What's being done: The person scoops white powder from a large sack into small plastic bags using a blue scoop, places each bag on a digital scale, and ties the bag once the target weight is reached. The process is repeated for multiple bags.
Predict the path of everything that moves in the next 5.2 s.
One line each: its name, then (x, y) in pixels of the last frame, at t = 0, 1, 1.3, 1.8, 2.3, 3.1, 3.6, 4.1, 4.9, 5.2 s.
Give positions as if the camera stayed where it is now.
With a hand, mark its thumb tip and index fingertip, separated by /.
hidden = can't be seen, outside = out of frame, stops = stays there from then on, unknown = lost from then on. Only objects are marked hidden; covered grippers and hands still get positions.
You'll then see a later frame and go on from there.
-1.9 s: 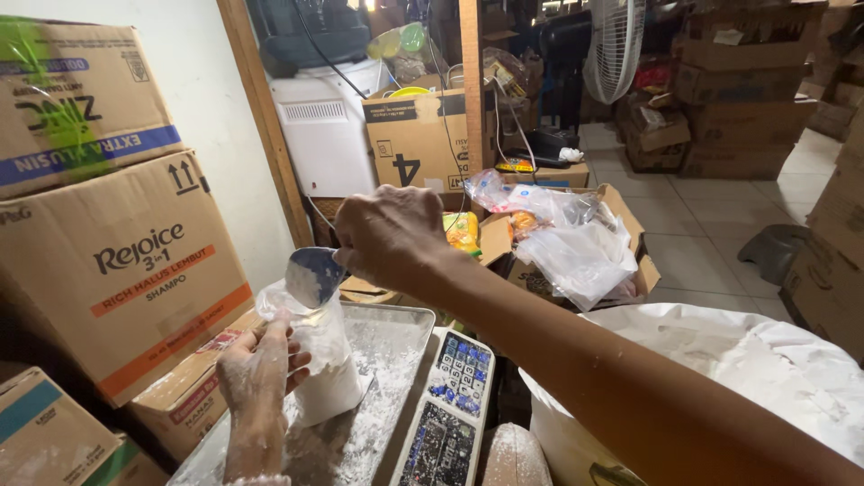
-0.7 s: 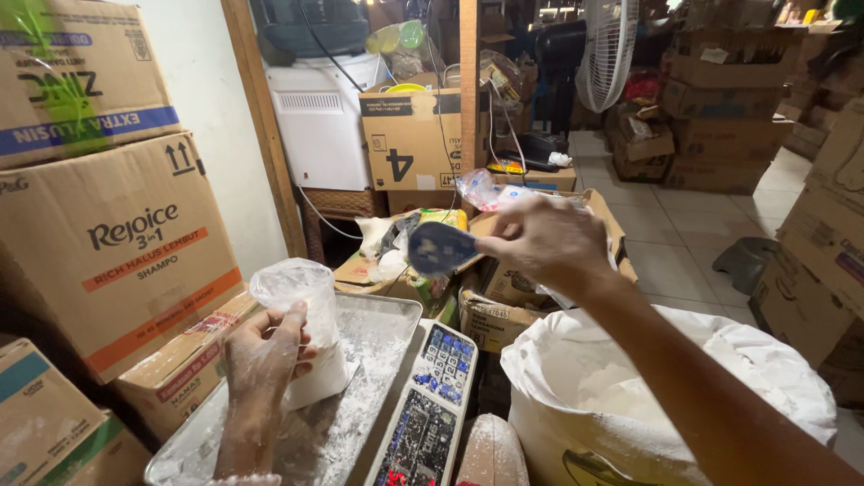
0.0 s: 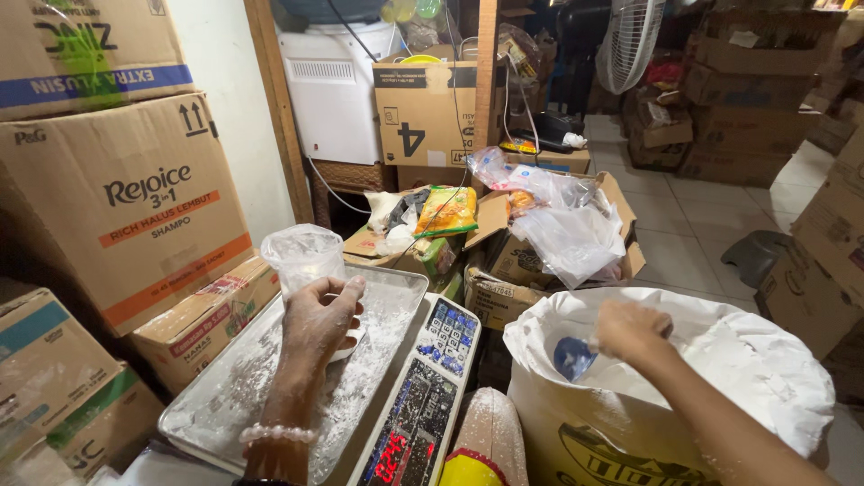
clear plastic bag of white powder: (308, 274) (309, 276) (308, 278) (309, 289) (308, 300) (300, 317) (302, 320) (301, 319) (313, 345) (317, 349)
left hand: (358, 285)/(357, 298) (374, 291)/(372, 306) (367, 293)/(363, 308) (318, 296)/(316, 304) (265, 243)/(275, 267) (246, 257)/(239, 252) (237, 263)/(236, 258) (240, 264)/(228, 259) (307, 298)/(297, 271) (339, 330)/(315, 303)
right hand: (597, 344)/(614, 330) (545, 335)/(567, 334) (472, 312)/(483, 312) (363, 306)/(362, 303) (323, 249)/(329, 258) (325, 245)/(328, 238) (332, 230)/(318, 234) (331, 218)/(325, 205) (270, 315)/(273, 285) (260, 303)/(282, 295)

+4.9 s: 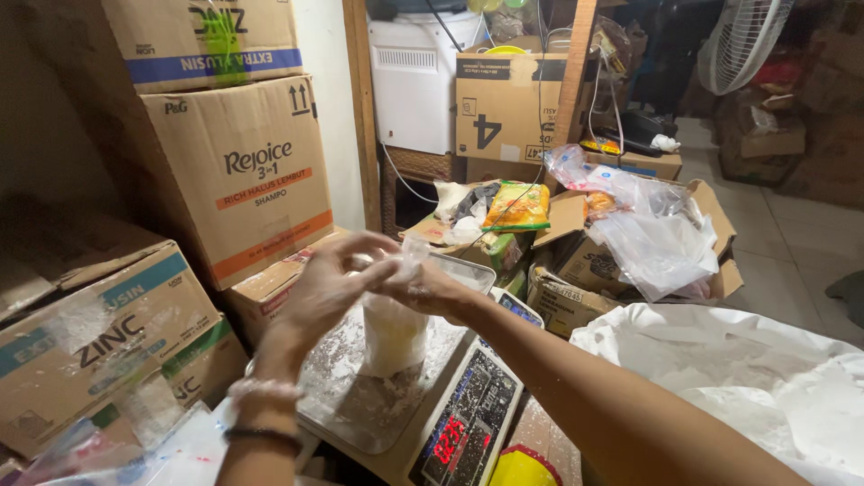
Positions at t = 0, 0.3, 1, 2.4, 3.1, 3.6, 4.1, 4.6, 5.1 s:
clear plastic bag of white powder: (396, 321) (394, 326) (404, 350) (400, 371) (396, 353) (394, 334) (402, 332) (405, 326) (393, 334)
left hand: (399, 277)/(388, 250) (417, 311)/(394, 284) (401, 280)/(397, 306) (390, 257)/(389, 274) (397, 266)/(397, 292) (394, 268)/(398, 289) (392, 280)/(387, 241) (373, 280)/(376, 276) (386, 282)/(376, 295)
right hand: (364, 288)/(361, 262) (354, 276)/(368, 272) (393, 272)/(387, 293) (379, 279)/(371, 271) (398, 300)/(412, 286) (409, 269)/(405, 262) (387, 255)/(390, 261) (390, 256)/(397, 263) (388, 273)/(377, 280)

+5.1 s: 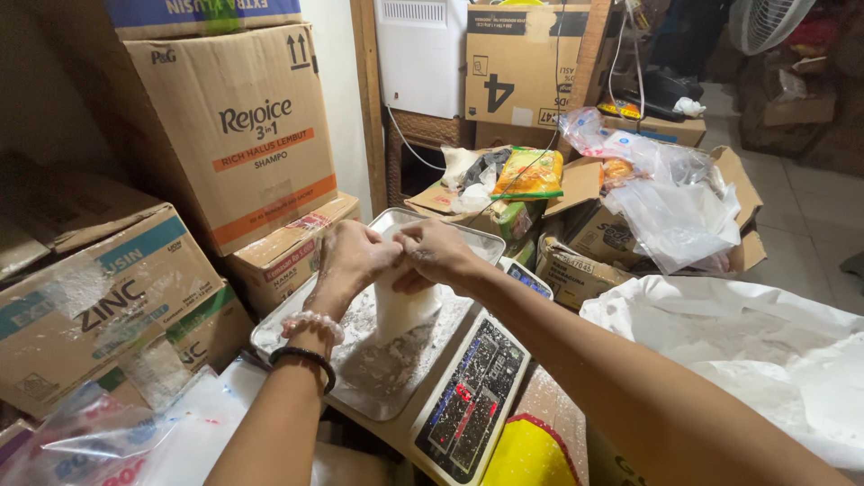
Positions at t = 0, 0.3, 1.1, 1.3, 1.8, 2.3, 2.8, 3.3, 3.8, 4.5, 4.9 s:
clear plastic bag of white powder: (404, 300) (387, 278) (400, 263) (400, 287) (398, 304) (399, 313) (398, 313) (395, 310) (391, 325) (388, 311) (402, 308)
left hand: (396, 246)/(386, 259) (389, 250)/(387, 258) (395, 265)/(389, 268) (388, 275)/(383, 273) (373, 280)/(380, 264) (381, 260)/(389, 257) (389, 262)/(387, 261) (389, 254)/(389, 259) (377, 253)/(381, 250) (383, 237)/(383, 243) (390, 244)/(395, 243)
right hand: (399, 236)/(387, 244) (398, 246)/(389, 266) (393, 277)/(379, 292) (403, 265)/(404, 240) (387, 264)/(402, 226) (395, 254)/(403, 228) (404, 258)/(395, 254) (404, 255)/(395, 249) (389, 240)/(396, 249) (391, 264)/(395, 258) (393, 249)/(400, 253)

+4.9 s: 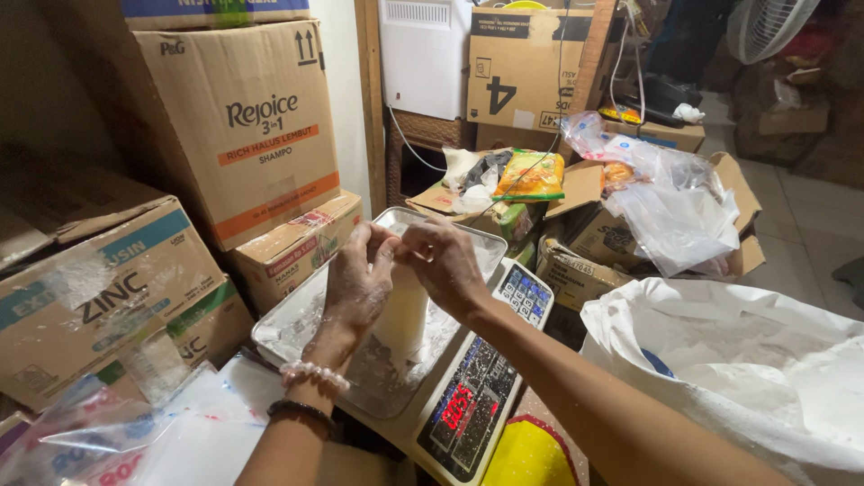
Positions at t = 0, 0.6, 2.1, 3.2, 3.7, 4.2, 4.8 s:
clear plastic bag of white powder: (402, 311) (398, 317) (435, 307) (697, 397) (709, 419) (743, 454) outside
left hand: (391, 245)/(397, 245) (394, 260)/(400, 256) (403, 272)/(394, 272) (670, 348)/(659, 350) (679, 368)/(669, 369) (698, 393)/(688, 391) outside
right hand: (394, 250)/(401, 254) (392, 255)/(394, 252) (481, 259)/(435, 290) (774, 393)/(689, 374) (803, 431)/(698, 399) (838, 467)/(739, 426) outside

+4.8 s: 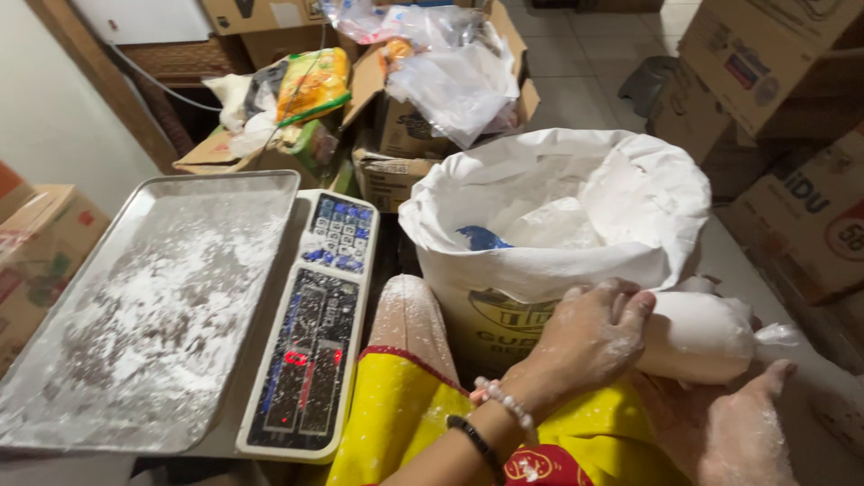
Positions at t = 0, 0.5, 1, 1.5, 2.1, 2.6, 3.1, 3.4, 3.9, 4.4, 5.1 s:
empty clear plastic bag: hidden hidden hidden hidden hidden hidden outside (115, 404) (122, 342) (125, 320) (130, 253)
left hand: (647, 300)/(634, 290) (712, 296)/(683, 299) (660, 259)/(652, 279) (522, 240)/(534, 248) (198, 341)/(218, 328) (133, 469)/(154, 460) outside/(175, 459) outside/(170, 485) (116, 370)/(130, 398) (134, 266)/(156, 321) (146, 264)/(158, 284)
right hand: (810, 347)/(696, 346) (850, 328)/(733, 316) (797, 288)/(688, 283) (619, 244)/(536, 258) (196, 400)/(187, 373) outside outside/(85, 476) (75, 299)/(71, 298) (127, 260)/(125, 225) (157, 337)/(147, 308) (217, 271)/(203, 256)

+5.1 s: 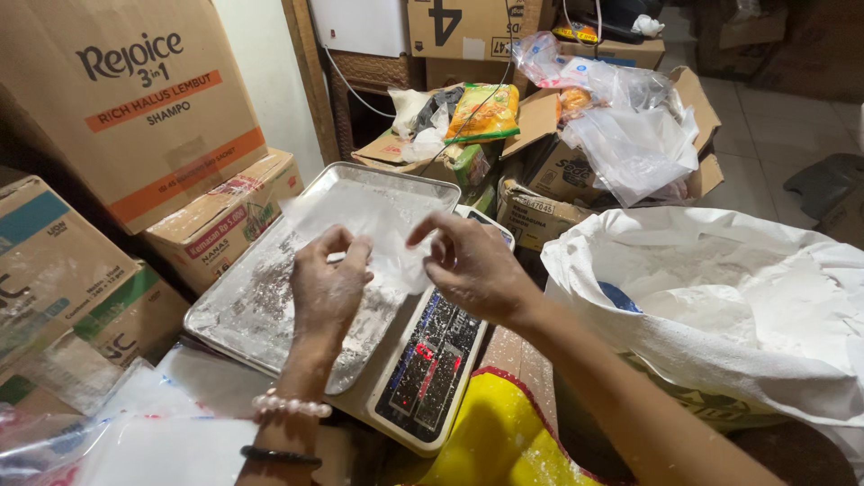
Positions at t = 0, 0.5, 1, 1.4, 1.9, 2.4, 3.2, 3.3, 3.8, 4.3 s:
empty clear plastic bag: (362, 229) (386, 225) (465, 225) (511, 222) (575, 231) (563, 249) (598, 231) (609, 232) (779, 226) (686, 295)
left hand: (365, 241)/(367, 260) (437, 250)/(425, 242) (446, 232)/(435, 216) (492, 234)/(495, 229) (513, 197)/(526, 206) (557, 210)/(568, 222) (565, 240)/(592, 211) (569, 231)/(598, 199) (711, 222)/(752, 181) (648, 293)/(668, 270)
right hand: (420, 265)/(413, 249) (451, 238)/(459, 238) (520, 246)/(512, 241) (557, 228)/(547, 216) (605, 215)/(619, 226) (586, 257)/(587, 233) (653, 259)/(660, 256) (684, 277)/(716, 260) (694, 308)/(743, 286) (676, 254)/(712, 250)

